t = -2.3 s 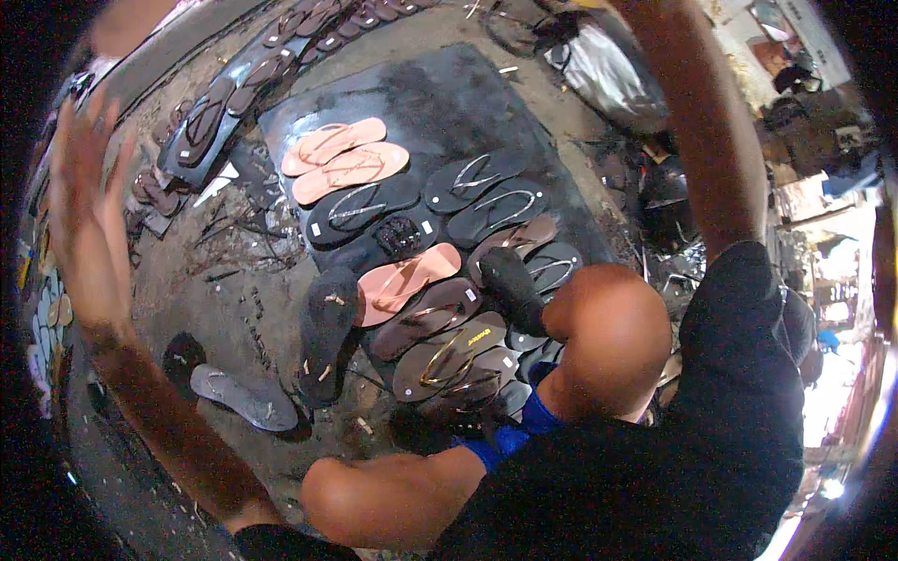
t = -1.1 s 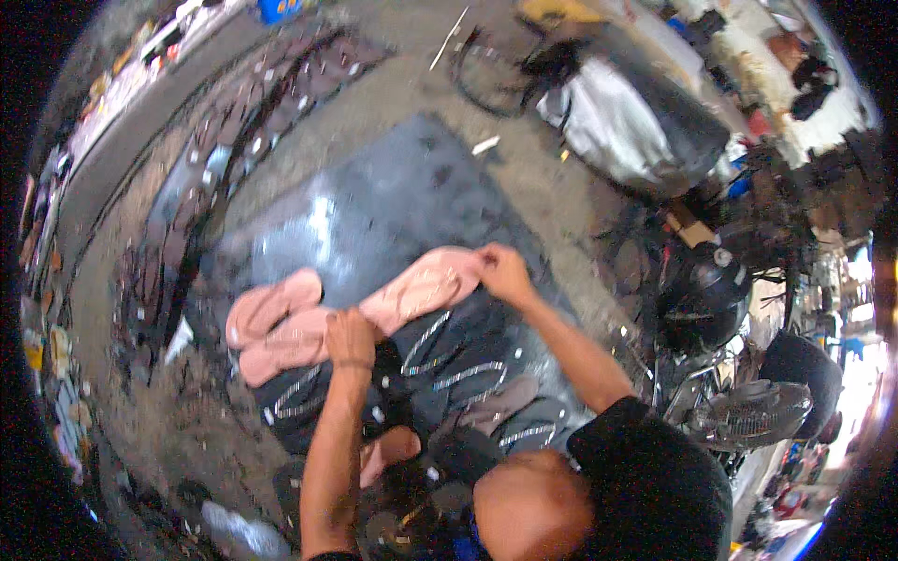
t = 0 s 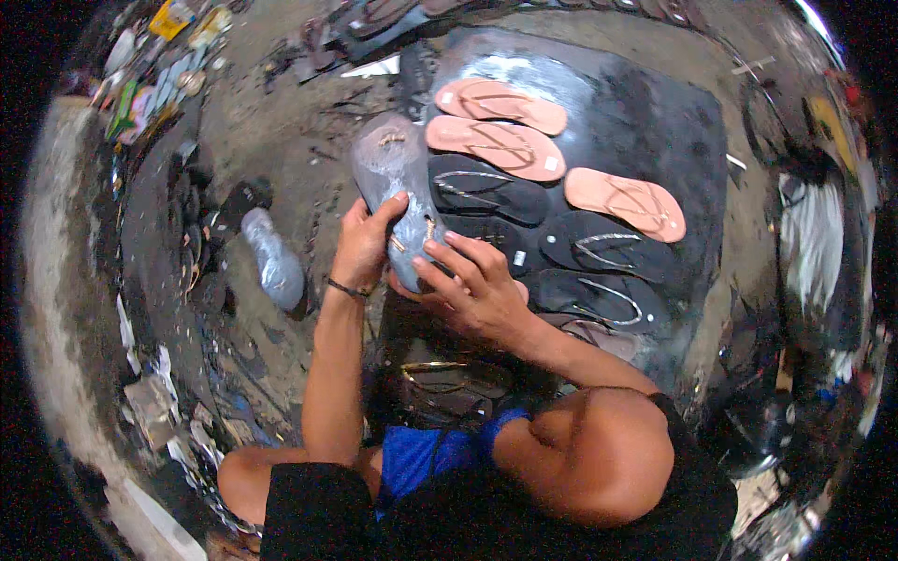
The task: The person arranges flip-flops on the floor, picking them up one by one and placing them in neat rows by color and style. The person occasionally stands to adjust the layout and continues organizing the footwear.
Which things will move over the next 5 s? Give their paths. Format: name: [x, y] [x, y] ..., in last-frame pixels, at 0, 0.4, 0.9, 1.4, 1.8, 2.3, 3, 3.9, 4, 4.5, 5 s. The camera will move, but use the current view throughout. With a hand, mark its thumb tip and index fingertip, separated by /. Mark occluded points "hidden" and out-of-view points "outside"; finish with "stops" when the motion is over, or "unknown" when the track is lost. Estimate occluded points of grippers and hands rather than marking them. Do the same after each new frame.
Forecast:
pink flip-flop with glitter strap: [396, 199] [613, 133] [624, 161] stops
black flip-flop with silver strap: hidden hidden hidden hidden hidden [191, 227] [306, 140] [498, 62] [498, 69] [504, 81] [500, 69]
black flip-flop with silver strap: [274, 259] [274, 259] [274, 259] [274, 259] [274, 259] [321, 230] [396, 257] stops
left hand: [400, 194]/[398, 194] [524, 126]/[512, 103] [569, 148]/[549, 140] [431, 84]/[417, 80] [285, 312]/[299, 278] [272, 231]/[270, 187] [273, 172]/[302, 157] [454, 66]/[438, 65] [453, 72]/[435, 70] [453, 81]/[435, 74] [375, 146]/[358, 153]
right hand: [432, 306]/[419, 265] [675, 174]/[660, 173] [663, 171]/[677, 170] [688, 160]/[703, 159] [480, 165]/[490, 134] [350, 248]/[352, 222] [348, 122]/[361, 109] [559, 79]/[569, 80] [556, 89]/[565, 90] [553, 98]/[569, 101] [517, 110]/[526, 101]

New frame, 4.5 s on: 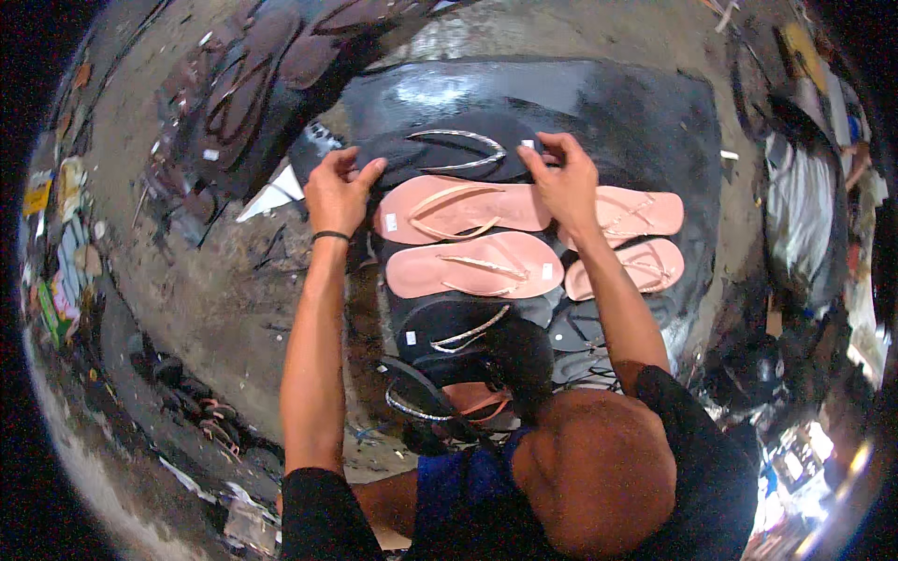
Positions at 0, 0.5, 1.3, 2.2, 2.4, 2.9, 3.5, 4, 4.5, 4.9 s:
black flip-flop with silver strap: [418, 396] [418, 396] [343, 330] [345, 350] [345, 350] [345, 350] [345, 350] [345, 350] [360, 360] [563, 177]
brown flip-flop with glossy strap: hidden hidden hidden [165, 453] [184, 443] [415, 366] [610, 157] stops
brown flip-flop with glossy strap: hidden hidden hidden hidden [213, 449] [292, 423] [292, 423] hidden hidden hidden
left hand: [379, 163]/[349, 154] [333, 297]/[315, 299] [222, 454]/[197, 451] [202, 452]/[178, 460] [247, 436]/[219, 432] [297, 455]/[205, 374] [576, 167]/[540, 143] [563, 182]/[542, 143] [367, 407]/[368, 372] [461, 189]/[427, 149]
right hand: [522, 152]/[539, 141] [493, 217]/[499, 192] [416, 364]/[388, 362] [196, 444]/[179, 471] [218, 432]/[197, 450] unknown

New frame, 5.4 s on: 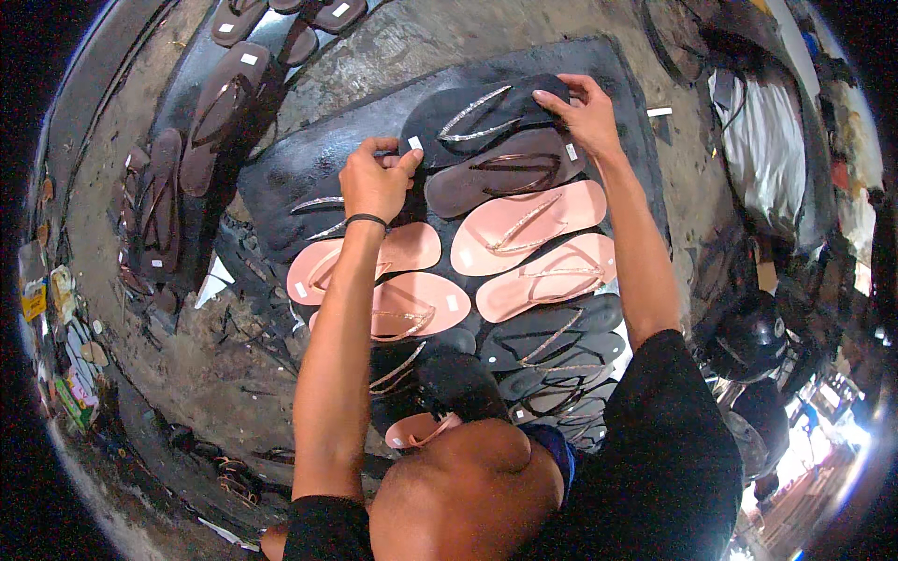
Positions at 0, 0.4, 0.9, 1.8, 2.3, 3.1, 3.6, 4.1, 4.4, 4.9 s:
brown flip-flop with glossy strap: hidden hidden hidden [234, 467] [235, 438] [235, 438] [243, 412] [423, 449] stops
brown flip-flop with glossy strap: hidden hidden hidden [215, 518] [211, 478] [200, 498] [170, 475] outside outside [655, 443]
brown flip-flop with glossy strap: hidden hidden hidden [191, 484] [191, 484] [160, 443] hidden hidden hidden hidden
left hand: [417, 153]/[393, 147] [418, 155]/[392, 149] [179, 346]/[178, 340] [235, 501]/[221, 495] [208, 444]/[196, 463] [203, 497]/[198, 501] [178, 486]/[167, 500] outside [630, 553]/[654, 511] [650, 436]/[654, 418]
right hand: [537, 95]/[556, 79] [531, 84]/[569, 55] [523, 76]/[541, 46] [244, 459]/[227, 466] [248, 428]/[233, 437] [171, 405]/[157, 414] [262, 408]/[242, 380] outside outside [642, 453]/[649, 444]

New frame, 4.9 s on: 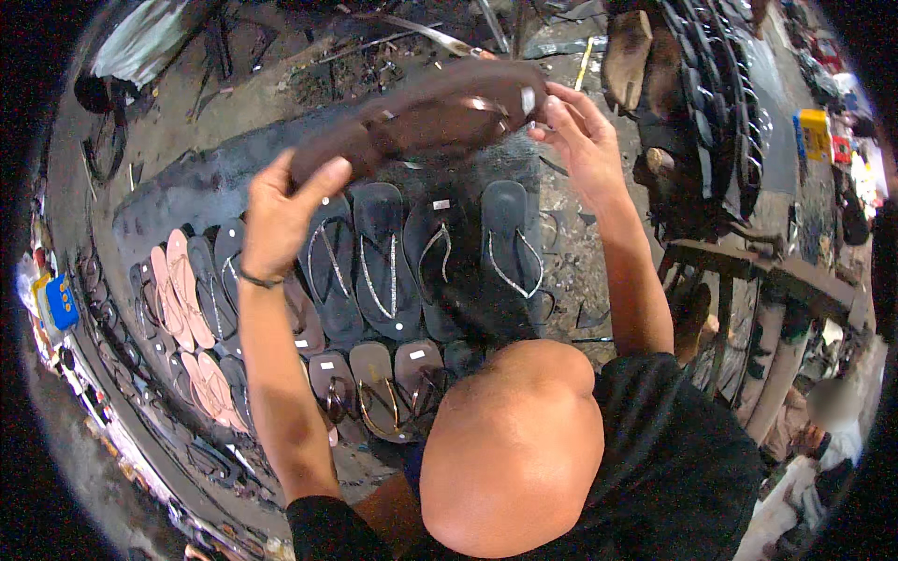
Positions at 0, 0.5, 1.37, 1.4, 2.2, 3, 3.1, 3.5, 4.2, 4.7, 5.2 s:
brown flip-flop with glossy strap: [292, 435] [292, 435] [292, 435] [292, 435] [292, 435] [292, 435] [292, 435] [298, 445] [228, 440] [339, 180] [321, 155]
brown flip-flop with glossy strap: [418, 123] [288, 180] [456, 141] [456, 140] [452, 136] stops
left hand: [333, 170]/[329, 150] [247, 253]/[238, 231] [400, 176]/[374, 173] [400, 175]/[373, 171] [391, 168]/[363, 160] [337, 351]/[269, 364] [328, 371]/[263, 375] [308, 434]/[280, 438] [218, 446]/[201, 443] [276, 236]/[271, 224] [269, 193]/[254, 197]
right hand: [540, 119]/[538, 95] [511, 180]/[507, 132] [521, 125]/[531, 120] [522, 125]/[533, 121] [547, 129]/[557, 131] [592, 146]/[594, 129] [548, 155]/[547, 135] [402, 257]/[387, 243] [360, 312]/[331, 256] [399, 147]/[394, 127] [371, 126]/[393, 98]

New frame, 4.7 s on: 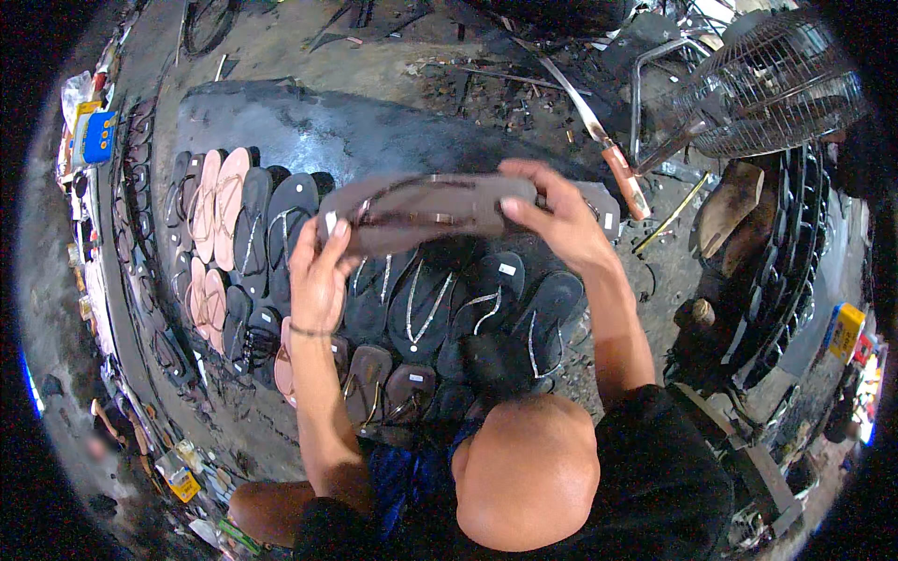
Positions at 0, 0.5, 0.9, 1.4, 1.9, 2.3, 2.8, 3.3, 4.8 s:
brown flip-flop with glossy strap: [428, 210] [416, 152] [409, 150] [380, 152] stops
brown flip-flop with glossy strap: hidden hidden hidden hidden [237, 476] [237, 476] [231, 478] [210, 405] hidden
brown flip-flop with glossy strap: hidden hidden hidden hidden [274, 503] [274, 503] [274, 503] [274, 503] [79, 234]
left hand: [340, 227]/[338, 207] [346, 165]/[330, 159] [352, 166]/[333, 158] [303, 180]/[295, 155] [247, 537]/[245, 536] [296, 493]/[289, 504] [225, 454]/[215, 452] [279, 495]/[272, 499] [72, 250]/[75, 220]
right hand: [498, 208]/[500, 179] [476, 158]/[507, 139] [471, 160]/[502, 122] [412, 157]/[410, 99] [394, 95]/[389, 79] [194, 312]/[186, 316] [250, 422]/[222, 426] [239, 381]/[225, 376] [90, 177]/[109, 132]

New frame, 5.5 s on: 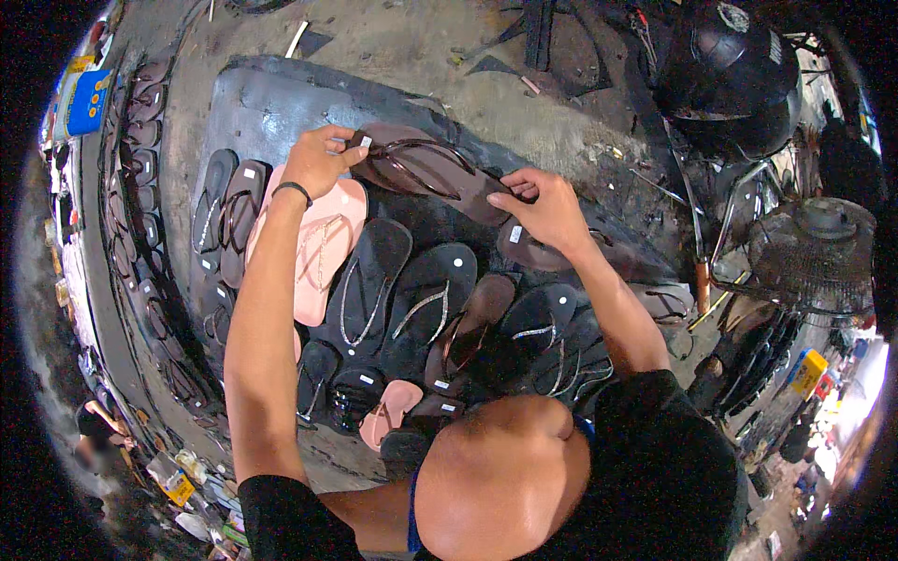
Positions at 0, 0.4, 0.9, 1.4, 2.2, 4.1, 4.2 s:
brown flip-flop with glossy strap: hidden hidden hidden hidden [293, 432] [345, 374] [342, 377]
left hand: [363, 152]/[352, 139] [365, 157]/[351, 145] [389, 211]/[359, 176] [371, 397]/[347, 384] [266, 446]/[262, 431] [326, 381]/[305, 355] [326, 386]/[305, 359]
right hand: [494, 202]/[507, 185] [495, 200]/[509, 184] [505, 197]/[524, 170] [392, 347]/[390, 321] [396, 462]/[337, 454] [338, 117]/[338, 111] [341, 107]/[344, 100]

